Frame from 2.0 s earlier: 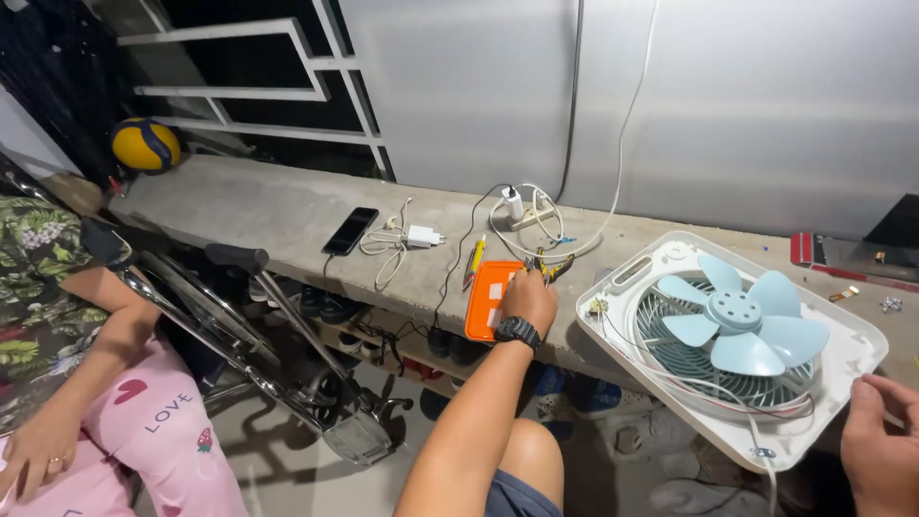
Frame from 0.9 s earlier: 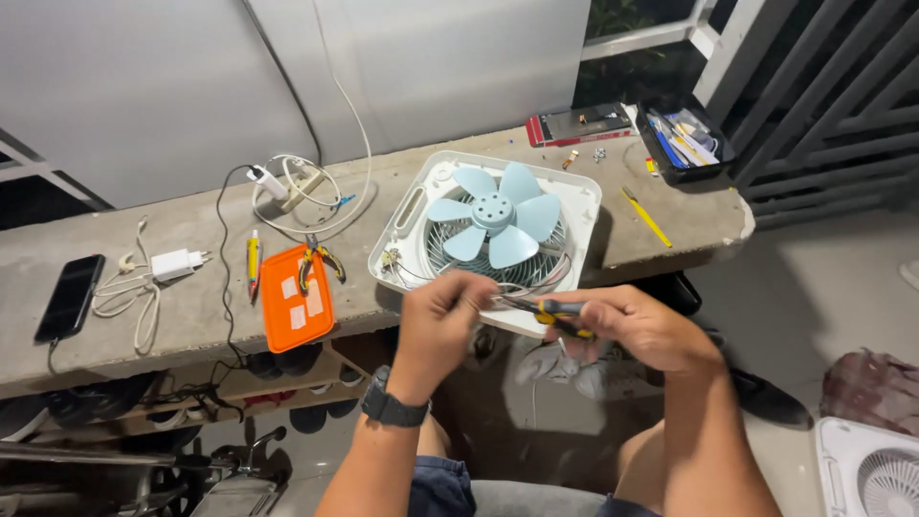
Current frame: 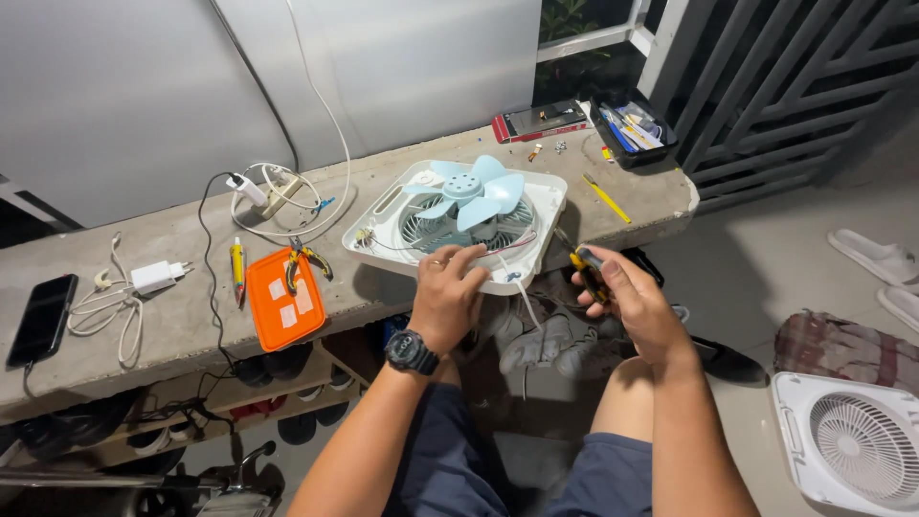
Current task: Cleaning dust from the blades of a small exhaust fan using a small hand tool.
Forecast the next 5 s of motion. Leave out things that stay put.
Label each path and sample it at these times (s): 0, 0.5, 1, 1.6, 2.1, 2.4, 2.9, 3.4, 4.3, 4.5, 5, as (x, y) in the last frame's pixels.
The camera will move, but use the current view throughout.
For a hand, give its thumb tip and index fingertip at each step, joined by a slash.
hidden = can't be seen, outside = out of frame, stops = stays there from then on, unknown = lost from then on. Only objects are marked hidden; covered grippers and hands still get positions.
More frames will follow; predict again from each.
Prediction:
white exhaust fan with light blue blades: (457, 221) (462, 221) (456, 226) (470, 218) (470, 212) (468, 210) (462, 211) (460, 210) (455, 204) (448, 194) (454, 205)
yellow and black long-nose pliers: (583, 264) (552, 227) (516, 208) (532, 207) (534, 202) (531, 198) (509, 183) (536, 191) (581, 176) stops
left hand: (480, 285)/(483, 277) (471, 263)/(477, 251) (485, 272)/(469, 234) (512, 281)/(468, 191) (526, 269)/(492, 169) (534, 270)/(492, 175) (527, 266)/(482, 176) (523, 266)/(470, 174) (478, 252)/(432, 171) (460, 241)/(420, 178) (452, 251)/(422, 197)
right hand: (610, 260)/(586, 249) (547, 244)/(550, 210) (507, 236)/(518, 198) (513, 239)/(541, 199) (527, 229)/(546, 194) (513, 231)/(552, 178) (501, 198)/(523, 167) (543, 195)/(555, 181) (612, 154)/(592, 169) (606, 152)/(585, 166) (598, 161)/(588, 169)

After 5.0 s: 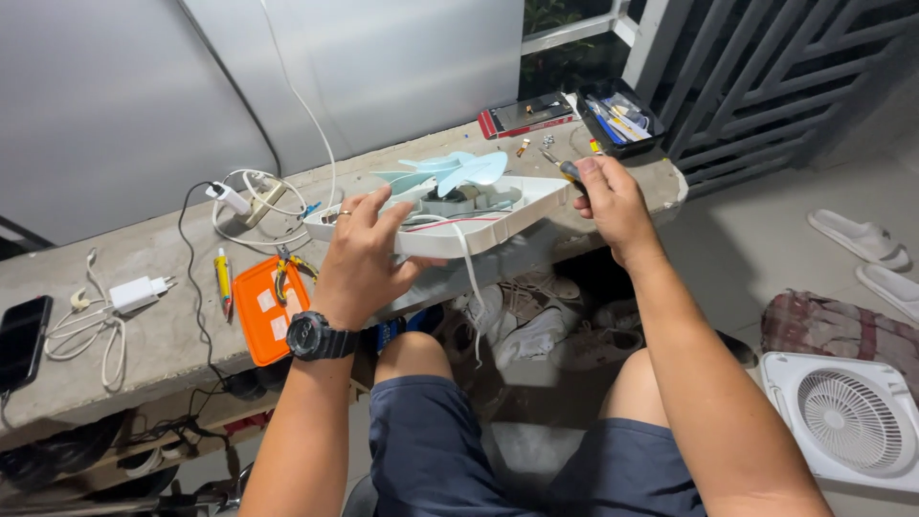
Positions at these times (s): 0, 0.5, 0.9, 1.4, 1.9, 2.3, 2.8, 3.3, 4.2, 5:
white exhaust fan with light blue blades: (442, 210) (450, 245) (468, 261) (468, 261) (464, 267) (467, 269) (468, 267) (467, 264) (470, 268) (477, 265)
yellow and black long-nose pliers: (570, 171) (579, 192) (554, 187) (552, 179) (560, 189) stops
left hand: (443, 259)/(409, 205) (459, 311)/(427, 257) (496, 333)/(467, 291) (490, 337)/(460, 294) (493, 346)/(461, 320) (486, 352)/(463, 326) (492, 350)/(467, 324) (484, 358)/(468, 339) (488, 364)/(475, 329) (488, 364)/(477, 320)
right hand: (586, 159)/(575, 167) (561, 196)/(580, 182) (539, 196)/(556, 183) (541, 184)/(554, 182) (532, 270)/(534, 259) (525, 259)/(492, 255) (534, 245)/(477, 242) (536, 249)/(478, 247) (545, 254)/(471, 263) (546, 253)/(487, 270)

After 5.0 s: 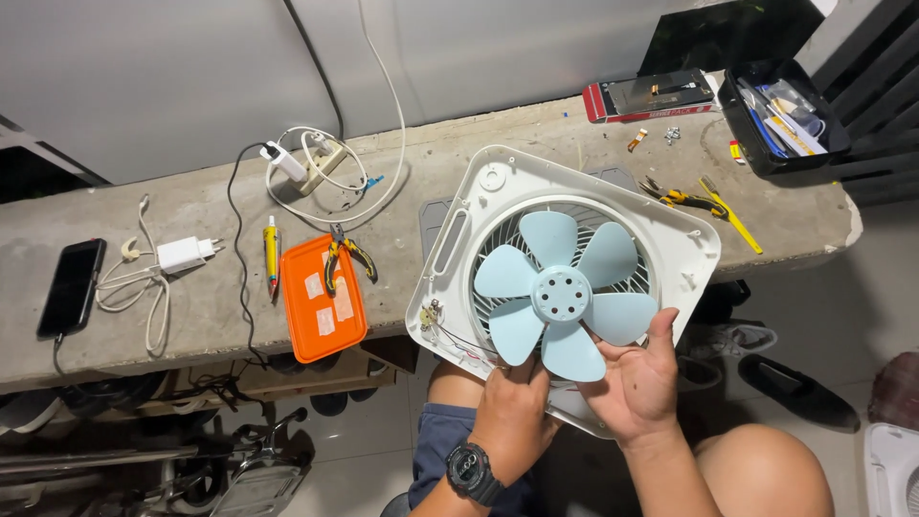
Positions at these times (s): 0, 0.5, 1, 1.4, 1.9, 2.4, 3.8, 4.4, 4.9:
right hand: (672, 306)/(577, 299) (666, 303)/(585, 304) (632, 314)/(580, 309) (617, 319)/(575, 298) (628, 307)/(568, 304) (640, 304)/(579, 296) (682, 370)/(646, 354) (651, 374)/(654, 359) (720, 348)/(698, 408)

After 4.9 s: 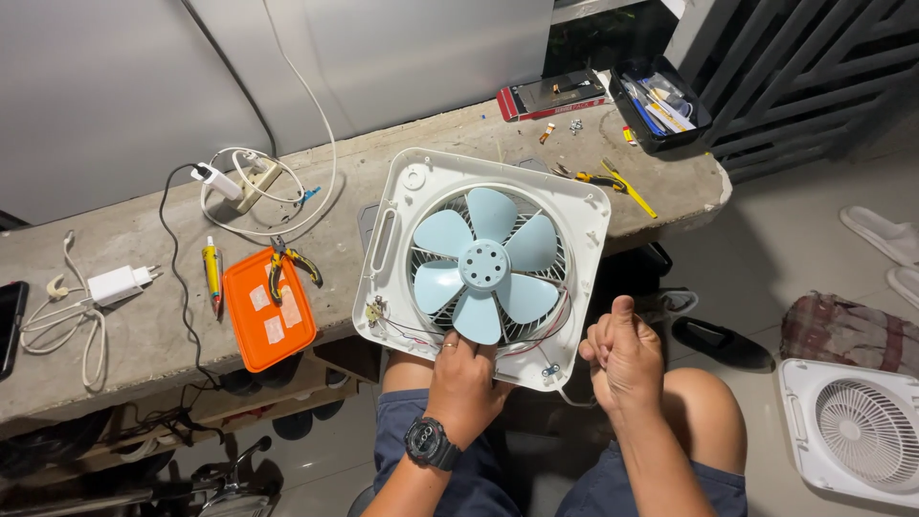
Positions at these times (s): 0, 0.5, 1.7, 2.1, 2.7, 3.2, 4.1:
white exhaust fan with light blue blades: (482, 267) (483, 265) (456, 196) (464, 195) stops
thin yellow brush: (632, 191) (632, 191) (632, 191) (632, 191) (629, 186) (605, 183) (516, 237)
left hand: (511, 374)/(494, 319) (509, 374)/(493, 322) (477, 296)/(466, 271) (436, 247)/(435, 230) (443, 229)/(436, 208) (482, 233)/(469, 213) (483, 223)/(474, 214)
right hand: (625, 295)/(615, 350) (620, 288)/(606, 291) (553, 211)/(546, 206) (553, 213)/(539, 220) (641, 203)/(641, 198) (622, 199)/(618, 190) (535, 235)/(517, 237)

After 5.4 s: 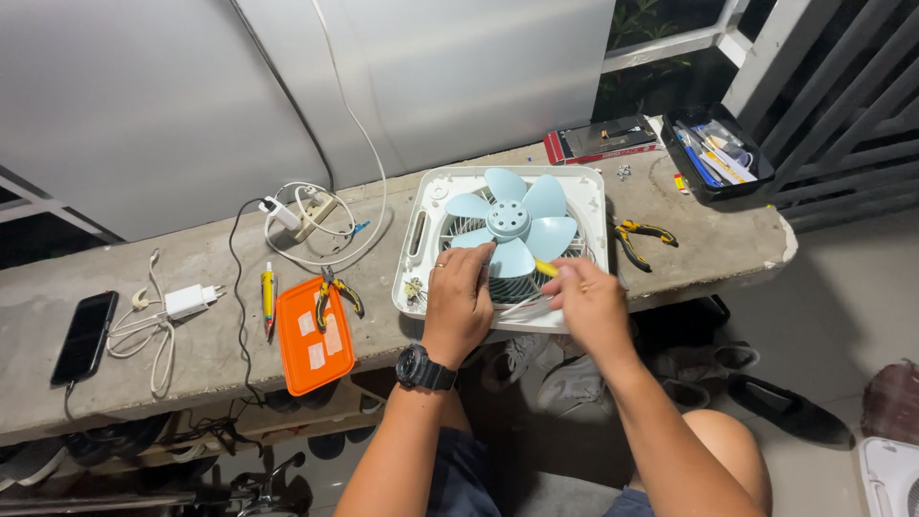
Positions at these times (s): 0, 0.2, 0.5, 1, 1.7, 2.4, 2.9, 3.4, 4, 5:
thin yellow brush: (551, 271) (561, 261) (579, 247) (586, 283) (578, 282) (727, 242) (751, 242) (628, 274) (588, 253) (572, 282)
left hand: (477, 266)/(494, 241) (475, 268)/(493, 241) (473, 267)/(492, 241) (475, 268)/(493, 242) (478, 271)/(495, 247) (487, 272)/(500, 248) (513, 275)/(519, 249) (483, 271)/(484, 247) (459, 289)/(453, 269) (458, 259)/(454, 233)
right hand: (568, 269)/(549, 265) (582, 260)/(565, 256) (602, 253)/(587, 248) (608, 269)/(589, 282) (606, 276)/(586, 277) (598, 274)/(591, 272) (752, 251)/(750, 244) (628, 270)/(628, 266) (600, 255)/(598, 255) (593, 288)/(586, 284)

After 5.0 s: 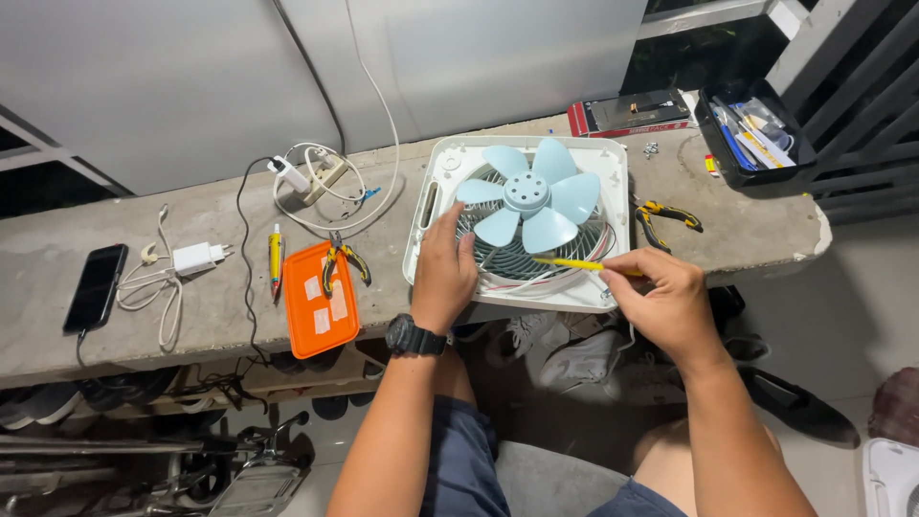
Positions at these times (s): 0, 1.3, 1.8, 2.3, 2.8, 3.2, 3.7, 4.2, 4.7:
thin yellow brush: (586, 266) (558, 258) (572, 232) (612, 230) (583, 230) (547, 230) (523, 217) (587, 205) (543, 233)
left hand: (467, 234)/(465, 207) (518, 237)/(508, 226) (514, 238)/(499, 217) (504, 236)/(493, 216) (489, 234)/(489, 214) (474, 232)/(486, 209) (475, 238)/(480, 205) (472, 237)/(473, 203) (496, 241)/(477, 204)
right hand: (607, 273)/(600, 268) (568, 259)/(561, 256) (588, 234)/(588, 229) (634, 239)/(632, 240) (614, 235)/(614, 233) (573, 228)/(569, 237) (538, 218)/(542, 225) (622, 208)/(615, 214) (572, 232)/(569, 244)

